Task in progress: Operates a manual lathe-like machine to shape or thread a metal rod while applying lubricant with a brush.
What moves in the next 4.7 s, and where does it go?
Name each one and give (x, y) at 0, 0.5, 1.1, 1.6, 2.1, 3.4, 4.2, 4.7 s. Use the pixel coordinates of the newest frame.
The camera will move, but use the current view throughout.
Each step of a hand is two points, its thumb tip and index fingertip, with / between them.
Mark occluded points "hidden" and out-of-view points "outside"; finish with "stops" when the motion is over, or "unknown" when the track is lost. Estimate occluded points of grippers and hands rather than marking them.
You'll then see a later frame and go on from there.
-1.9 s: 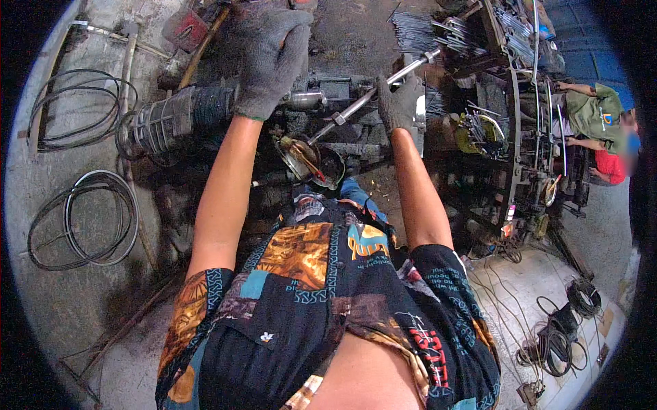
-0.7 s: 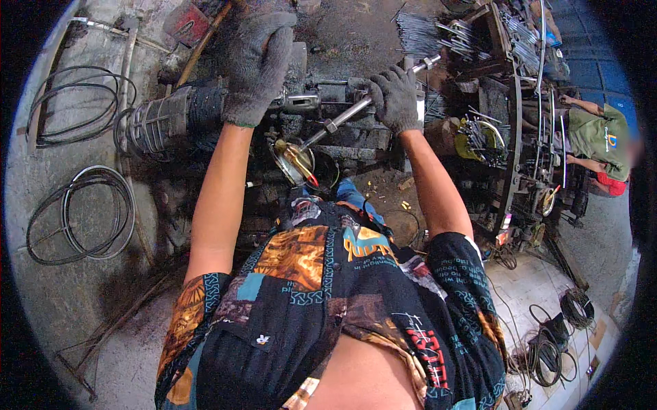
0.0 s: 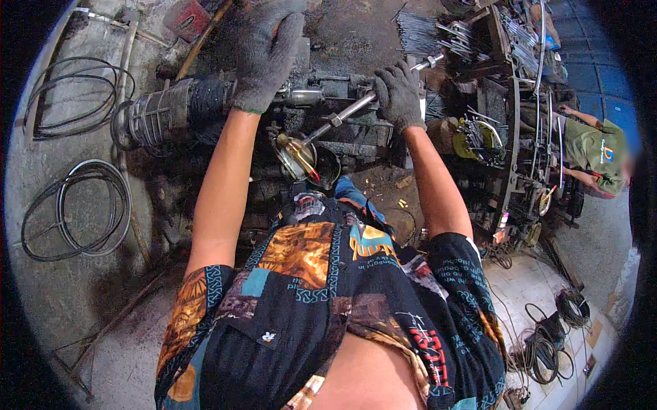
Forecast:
left hand: (292, 18)/(293, 8) (286, 12)/(291, 6) (280, 13)/(290, 5) (283, 13)/(294, 4) stops

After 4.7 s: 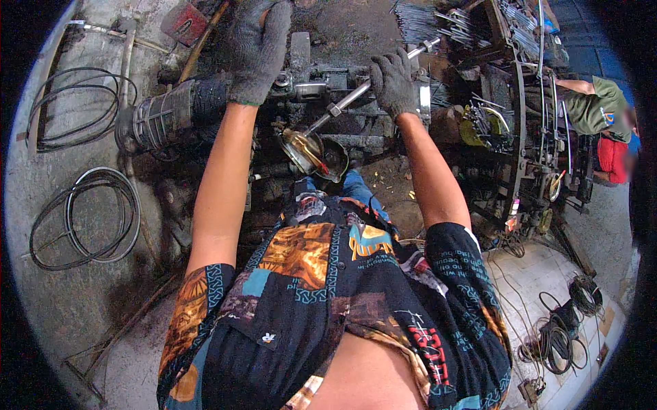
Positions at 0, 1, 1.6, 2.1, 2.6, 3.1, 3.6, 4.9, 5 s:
gear lever with brown knob: (264, 28) (269, 28) (273, 29) (272, 30) (275, 30) (276, 30) (275, 29) (215, 117) (224, 120)
left hand: (275, 7)/outside (281, 11)/(287, 1) (289, 11)/(290, 1) (290, 13)/(292, 2) (293, 10)/(298, 1) (295, 10)/(298, 1) (293, 12)/(295, 3) (191, 127)/(194, 137) (202, 144)/(203, 152)

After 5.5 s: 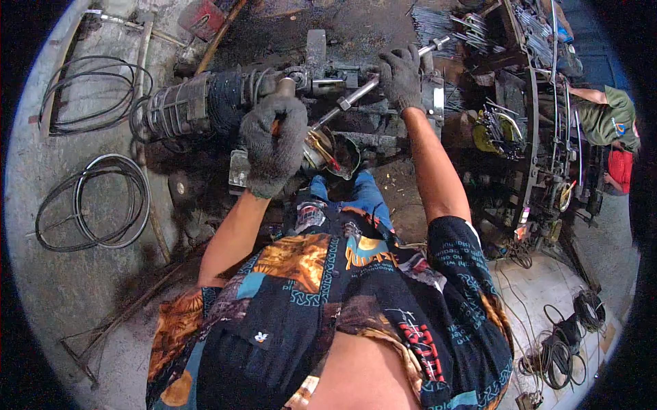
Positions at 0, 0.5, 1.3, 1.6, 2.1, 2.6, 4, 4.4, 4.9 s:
left hand: (299, 108)/(300, 110) (296, 115)/(299, 114) (277, 121)/(280, 129) (277, 123)/(279, 131) (272, 122)/(277, 137) (271, 119)/(276, 130) (288, 117)/(287, 119) (275, 121)/(274, 124) (270, 122)/(270, 125)

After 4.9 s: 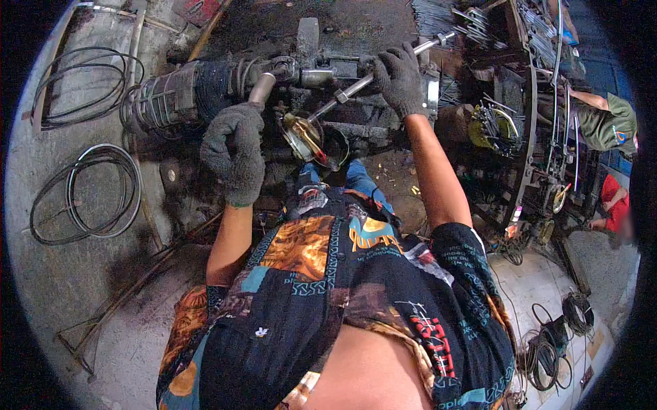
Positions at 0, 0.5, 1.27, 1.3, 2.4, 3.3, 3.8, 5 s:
left hand: (253, 115)/(252, 118) (251, 121)/(248, 119) (256, 106)/(258, 110) (256, 106)/(258, 110) (252, 108)/(255, 110) (265, 114)/(263, 112) (265, 110)/(264, 108) (263, 105)/(260, 104)

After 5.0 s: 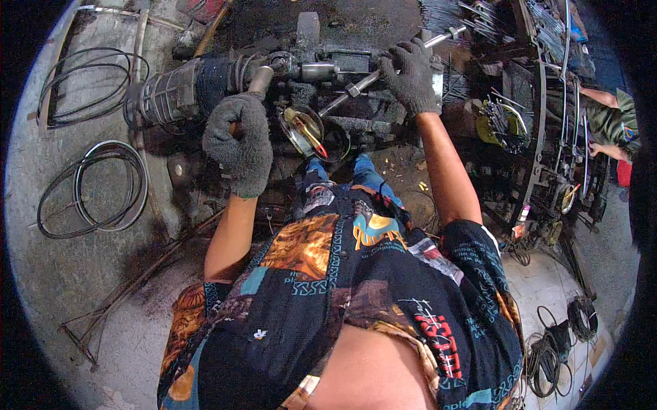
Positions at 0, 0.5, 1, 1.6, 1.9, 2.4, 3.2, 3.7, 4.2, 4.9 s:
gear lever with brown knob: (257, 90) (255, 90) (255, 90) (255, 90) (253, 90) (251, 92) (242, 22) (271, 53) (285, 32) (261, 18)
steel vise handle bar with nuts: (391, 67) (394, 67) (396, 67) (397, 67) (397, 67) (407, 69) stops
left hand: (256, 102)/(253, 101) (253, 102)/(251, 102) (253, 102)/(253, 102) (250, 101)/(249, 100) (250, 101)/(249, 100) (250, 102)/(248, 104) outside outside/(307, 9) (289, 24)/(290, 20) (274, 172)/(264, 159)
right hand: (383, 57)/(392, 52) (386, 59)/(394, 53) (388, 57)/(400, 53) (393, 57)/(403, 49) (395, 56)/(404, 50) (407, 52)/(415, 48) (409, 54)/(417, 51) (409, 54)/(414, 47) (411, 52)/(417, 48) (404, 60)/(407, 50)

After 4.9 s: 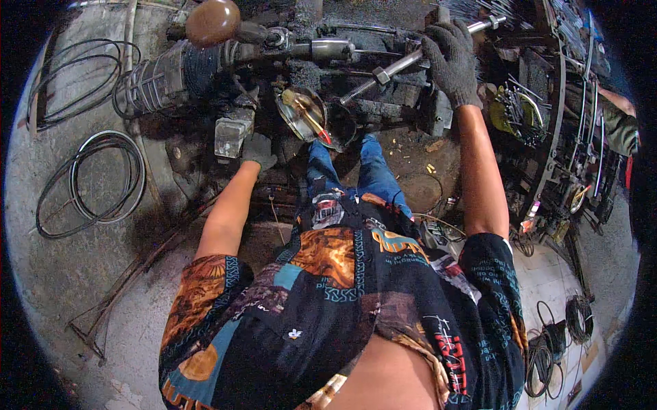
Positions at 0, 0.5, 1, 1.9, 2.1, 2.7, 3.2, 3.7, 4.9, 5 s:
left hand: (276, 155)/(265, 141) (273, 155)/(265, 143) (288, 170)/(279, 167) (279, 175)/(271, 176) (276, 169)/(270, 170) (273, 169)/(267, 169) (305, 110)/(301, 99) (410, 90)/(381, 93) (442, 63)/(439, 44) (418, 58)/(416, 38)
right hand: (425, 39)/(428, 28) (420, 43)/(424, 29) (443, 50)/(457, 36) (311, 65)/(333, 46) (309, 66)/(328, 46) (315, 59)/(324, 48) (372, 94)/(367, 87) (440, 101)/(434, 96) (456, 151)/(449, 149) (454, 149)/(448, 147)

